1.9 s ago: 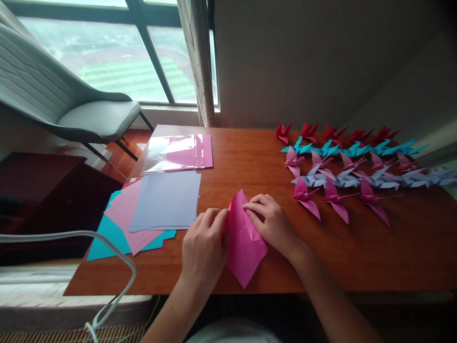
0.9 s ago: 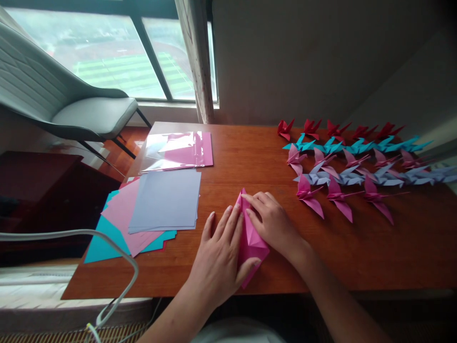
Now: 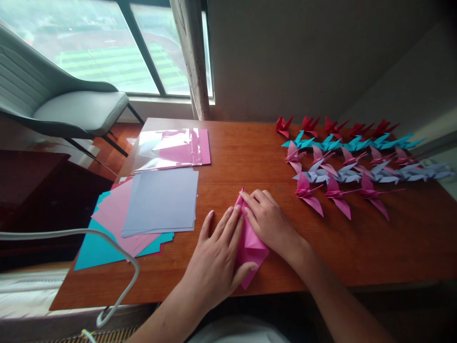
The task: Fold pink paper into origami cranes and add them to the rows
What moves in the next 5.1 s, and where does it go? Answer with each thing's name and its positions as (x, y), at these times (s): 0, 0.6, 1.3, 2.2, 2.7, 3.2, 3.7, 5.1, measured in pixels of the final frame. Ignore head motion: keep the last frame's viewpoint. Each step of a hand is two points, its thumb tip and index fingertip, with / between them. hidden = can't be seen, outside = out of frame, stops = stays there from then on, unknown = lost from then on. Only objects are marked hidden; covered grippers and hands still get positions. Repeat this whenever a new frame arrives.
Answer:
right hand: (245, 207)/(238, 193) (245, 206)/(240, 190) (245, 206)/(239, 191) (244, 207)/(240, 190) (251, 200)/(243, 190) (248, 202)/(240, 188) (248, 201)/(240, 188) (249, 206)/(239, 196)

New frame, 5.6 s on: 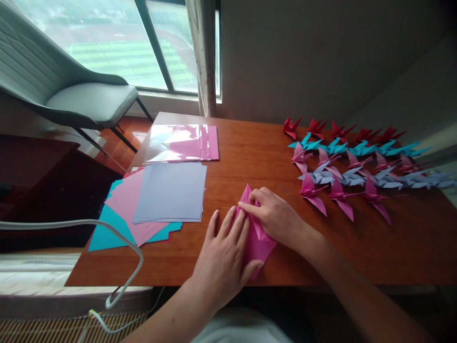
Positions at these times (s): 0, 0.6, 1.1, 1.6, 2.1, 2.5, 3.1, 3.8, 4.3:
right hand: (249, 212)/(239, 207) (240, 201)/(237, 178) (238, 204)/(239, 178) (243, 199)/(239, 173) (247, 187)/(242, 165) (251, 180)/(243, 166) (248, 181)/(243, 164) (243, 189)/(241, 178) (236, 202)/(237, 181)

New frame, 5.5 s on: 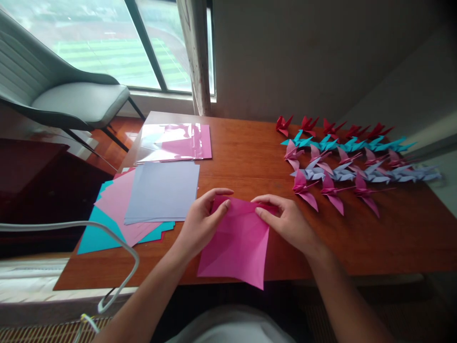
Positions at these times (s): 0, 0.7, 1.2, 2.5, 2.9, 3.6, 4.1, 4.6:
bright pink origami sheet: (236, 239) (243, 224) (250, 228) (243, 230) (241, 232) (240, 233) (242, 232) (245, 231)
left hand: (232, 201)/(233, 195) (237, 222)/(240, 206) (239, 218)/(241, 200) (236, 209)/(233, 185) (234, 209)/(233, 185) unknown
right hand: (257, 210)/(251, 204) (265, 204)/(264, 199) (269, 218)/(268, 198) (265, 222)/(252, 207) (262, 226)/(245, 219) (258, 229)/(245, 220) (258, 228)/(245, 219) (257, 231)/(245, 215)

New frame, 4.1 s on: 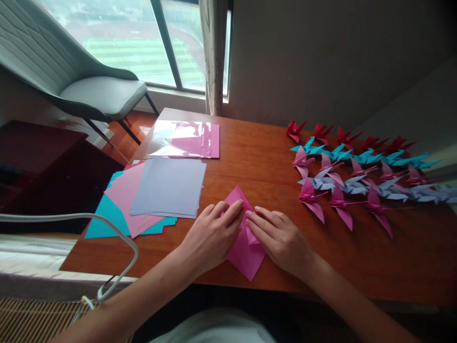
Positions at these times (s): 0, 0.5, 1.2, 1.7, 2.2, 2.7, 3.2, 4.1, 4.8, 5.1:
left hand: (238, 228)/(244, 212) (241, 234)/(248, 215) (242, 235)/(249, 214) stops
right hand: (260, 233)/(247, 223) (259, 237)/(248, 219) (241, 185)/(243, 188) (243, 188)/(244, 191) (252, 207)/(256, 207) (251, 203)/(255, 205) (237, 179)/(244, 183) (253, 210)/(258, 207) (237, 180)/(244, 183) (241, 187)/(247, 187)

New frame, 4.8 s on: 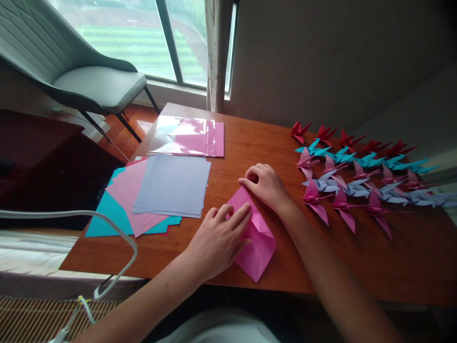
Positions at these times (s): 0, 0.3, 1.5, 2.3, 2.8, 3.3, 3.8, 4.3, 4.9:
left hand: (250, 238)/(254, 215) (249, 237)/(254, 214) (249, 238)/(253, 215) (239, 231)/(247, 217) (233, 221)/(231, 196) (231, 215)/(235, 194) (226, 210)/(222, 194) (227, 222)/(238, 197) (237, 229)/(246, 203)
right hand: (241, 179)/(248, 183) (245, 186)/(252, 187) (240, 175)/(247, 182) (271, 204)/(269, 204) (274, 205)/(270, 202) (262, 207)/(269, 202) (262, 208)/(268, 203) (263, 209)/(259, 198) (255, 213)/(252, 200)

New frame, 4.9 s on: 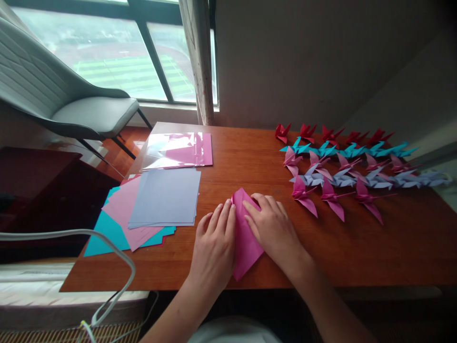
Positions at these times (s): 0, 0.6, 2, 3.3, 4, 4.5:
left hand: (230, 233)/(236, 206) (252, 250)/(245, 214) (253, 253)/(246, 215) (254, 255)/(246, 218) stops
right hand: (248, 215)/(243, 203) (247, 208)/(242, 192) (246, 206)/(242, 190) (246, 203)/(241, 189) (241, 211)/(234, 203) (236, 219)/(226, 213)

